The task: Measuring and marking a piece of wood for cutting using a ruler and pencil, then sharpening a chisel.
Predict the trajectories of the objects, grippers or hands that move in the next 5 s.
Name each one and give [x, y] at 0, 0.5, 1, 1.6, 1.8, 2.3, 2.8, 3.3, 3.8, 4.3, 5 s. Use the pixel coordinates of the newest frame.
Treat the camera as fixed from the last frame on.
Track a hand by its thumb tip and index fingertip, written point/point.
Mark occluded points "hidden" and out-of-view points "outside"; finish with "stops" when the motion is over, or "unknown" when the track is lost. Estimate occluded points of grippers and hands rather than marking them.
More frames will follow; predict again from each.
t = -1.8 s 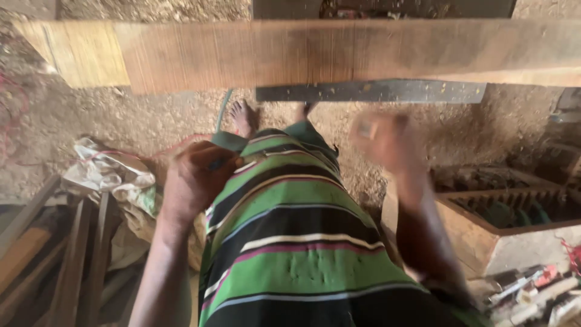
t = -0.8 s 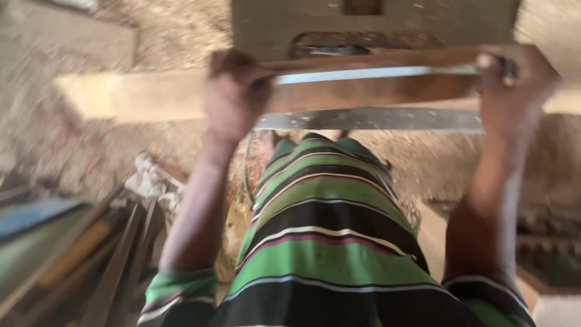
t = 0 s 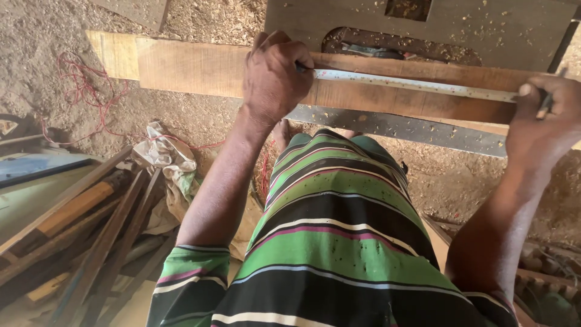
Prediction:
tape measure: [307, 70] [306, 71] [314, 69] [295, 68] [293, 69] [296, 69] [299, 69] [294, 69] [296, 66] [297, 71] [522, 81]
pencil: [550, 95] [544, 99] [550, 103] [556, 103] [554, 95] [544, 114] [550, 106] [524, 140] [551, 114] [411, 229] [523, 210]
left hand: [301, 64]/[302, 68] [303, 63]/[301, 66] [302, 55]/[296, 51] [306, 71]/[301, 68] [302, 70]/[298, 67] [307, 68]/[303, 65] [309, 70]/[305, 62] [308, 68]/[303, 63] [297, 69]/[298, 69] [306, 78]/[306, 73] [524, 84]/[530, 82]
right hand: [528, 100]/[532, 92] [512, 109]/[521, 98] [522, 111]/[533, 97] [542, 92]/[548, 88] [543, 85]/[544, 79] [529, 103]/[526, 102] [538, 93]/[537, 90] [516, 128]/[516, 130] [535, 99]/[539, 99] [399, 228]/[401, 224] [516, 207]/[509, 207]

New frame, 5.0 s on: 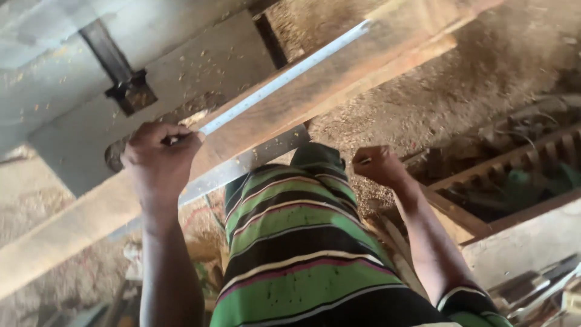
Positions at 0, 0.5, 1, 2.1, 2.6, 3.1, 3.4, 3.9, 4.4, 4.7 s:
tape measure: [178, 140] [191, 127] [189, 135] [185, 139] [182, 139] [167, 183] [154, 229] [154, 245] [145, 230] [141, 223]
pencil: [363, 162] [368, 152] [367, 150] [395, 128] [413, 25] [379, 2] [370, 18] [370, 29] hidden hidden
straight brown wooden plank: [213, 145] [213, 145] [213, 145] [213, 145] [213, 145] [221, 150] [214, 147] [200, 158] [198, 134] [195, 112]
left hand: [188, 136]/[186, 136] [179, 126]/[186, 132] [181, 132]/[186, 139] [196, 136]/[190, 135] [193, 134]/[189, 132] [179, 170]/[176, 177] [163, 222]/[162, 224] [159, 236]/[156, 238] unknown
right hand: [355, 164]/[353, 166] [360, 158]/[358, 156] [360, 157]/[358, 153] [374, 122]/[367, 116] [385, 42]/[391, 6] [377, 66]/[374, 18] [396, 68]/[369, 26] [395, 88]/[363, 35] [404, 81]/[393, 68] [407, 56]/[387, 53]

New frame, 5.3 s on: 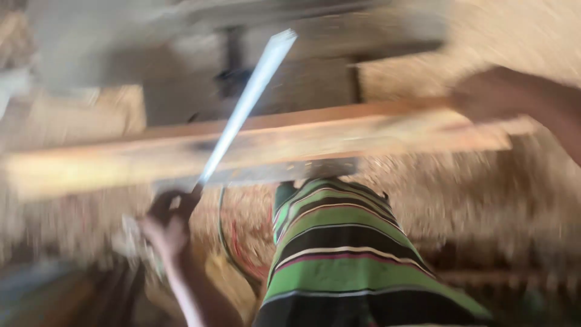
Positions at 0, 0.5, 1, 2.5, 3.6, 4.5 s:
tape measure: [186, 198] [187, 195] [204, 185] [279, 140] [278, 146] [278, 147]
pencil: hidden [458, 104] [467, 89] [452, 181] [449, 133] [448, 132]
straight brown wooden plank: [254, 136] [246, 155] [256, 144] [222, 149] stops
left hand: [191, 193]/[184, 190] [187, 190]/[187, 189] [202, 181]/[202, 182] [269, 134]/[275, 138] [273, 141]/[277, 146] [275, 142]/[274, 149]
right hand: [456, 104]/[465, 107] [459, 124]/[458, 108] [454, 117]/[454, 92] [445, 175]/[438, 173] [442, 126]/[439, 127] [440, 123]/[436, 125]

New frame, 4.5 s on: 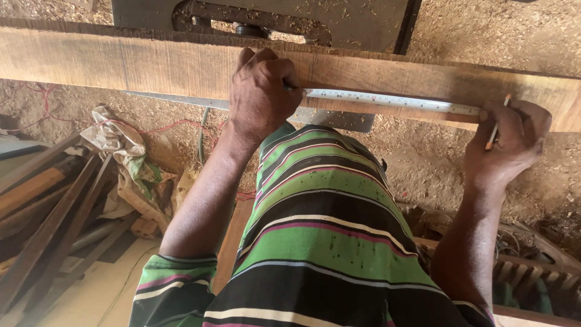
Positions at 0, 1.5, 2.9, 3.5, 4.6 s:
tape measure: [292, 87] [283, 90] [282, 88] [283, 86] [264, 91]
pencil: [498, 123] [542, 104] [534, 120] [546, 108] [534, 138]
left hand: [290, 79]/[287, 89] [294, 92]/[288, 89] [291, 91]/[288, 89] [291, 89]/[289, 87] [278, 87]/[275, 85]
right hand: [495, 109]/[488, 110] [534, 91]/[537, 88] [529, 102]/[525, 109] [536, 93]/[528, 99] [532, 129]/[528, 128]

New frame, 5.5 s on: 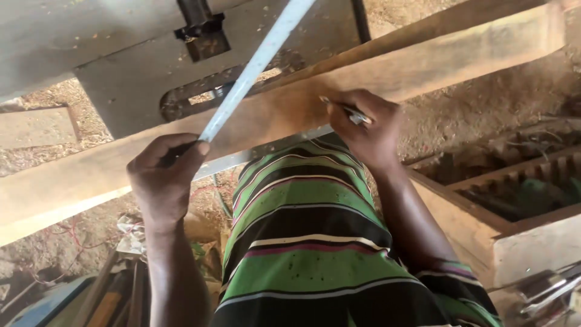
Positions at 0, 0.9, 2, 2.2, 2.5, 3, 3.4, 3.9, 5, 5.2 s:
tape measure: [184, 151] [64, 211] [117, 238] [118, 239] [128, 241] [163, 215] [240, 199] [287, 228] [473, 234] [494, 243]
pencil: [348, 110] [288, 124] hidden hidden [156, 206] [320, 70] [302, 66] [303, 65] [490, 307] [506, 316]
straight brown wooden plank: [272, 114] [272, 114] [272, 114] [272, 114] [272, 114] [260, 119] [238, 134] [240, 126] [443, 196] [464, 230]
left hand: [201, 147]/[191, 138] [82, 205]/[80, 196] [119, 236]/[122, 231] [122, 237]/[124, 232] [130, 234]/[132, 228] [173, 205]/[177, 198] [251, 188]/[247, 185] [291, 223]/[282, 217] [489, 240]/[478, 231] [509, 250]/[497, 244]
right hand: [338, 103]/[338, 96] [264, 121]/[263, 118] [111, 199]/[105, 197] [126, 259]/[125, 253] [144, 212]/[132, 212] [313, 137]/[304, 79] [311, 137]/[297, 78] [313, 135]/[301, 80] [453, 297]/[488, 304] [476, 297]/[505, 312]

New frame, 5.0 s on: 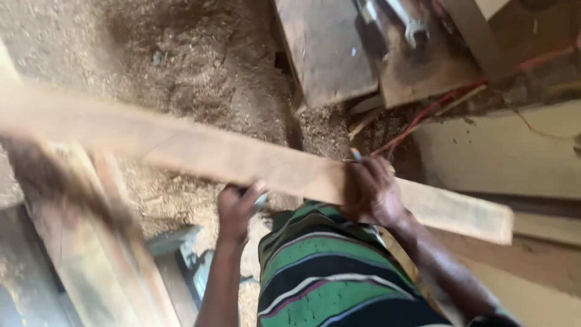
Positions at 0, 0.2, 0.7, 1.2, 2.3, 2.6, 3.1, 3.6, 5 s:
tape measure: [256, 200] [295, 130] [316, 56] [337, 18] outside outside outside hidden hidden
pencil: [357, 156] [390, 107] [406, 65] [419, 39] outside outside outside hidden hidden
straight brown wooden plank: [259, 163] [315, 105] [338, 57] [358, 22] outside stops
long pale plank with rough bark edge: [77, 227] [77, 227] [77, 227] [77, 227] [77, 227] [77, 227] [77, 227] [77, 227] [296, 266]
left hand: [260, 186]/[260, 183] [304, 111]/[303, 116] [322, 38]/[322, 50] outside/[340, 12] [238, 136]/[239, 139] [224, 194]/[224, 195] [246, 222]/[241, 223] [227, 293]/[217, 287] unknown
right hand: [342, 200]/[348, 166] [361, 148]/[382, 111] [375, 93]/[403, 57] [384, 74]/[415, 36] outside outside outside [179, 159]/[164, 155] outside

